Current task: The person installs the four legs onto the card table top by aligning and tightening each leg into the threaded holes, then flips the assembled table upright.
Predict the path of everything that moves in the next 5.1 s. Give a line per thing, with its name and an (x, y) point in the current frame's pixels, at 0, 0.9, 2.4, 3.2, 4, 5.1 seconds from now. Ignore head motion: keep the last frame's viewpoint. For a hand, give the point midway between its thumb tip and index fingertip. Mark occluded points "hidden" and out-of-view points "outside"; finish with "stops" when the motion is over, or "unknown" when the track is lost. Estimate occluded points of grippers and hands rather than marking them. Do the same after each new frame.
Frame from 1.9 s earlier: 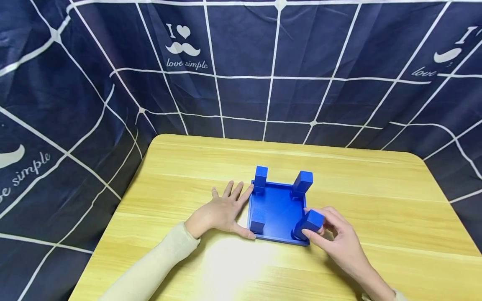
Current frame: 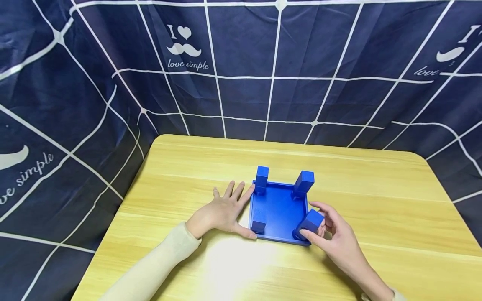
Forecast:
right hand: (313, 221) (316, 229) (315, 228) (312, 232) (312, 227) (336, 208)

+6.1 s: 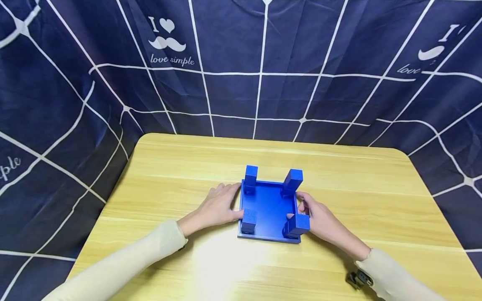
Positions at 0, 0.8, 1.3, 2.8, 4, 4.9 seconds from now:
blue square table top with attached legs: (269, 211) (266, 212) (266, 205) (272, 189) (277, 196) (276, 196)
left hand: (251, 198) (251, 195) (246, 188) (247, 190) (248, 196) (253, 196)
right hand: (299, 205) (299, 204) (300, 200) (308, 194) (314, 196) (315, 199)

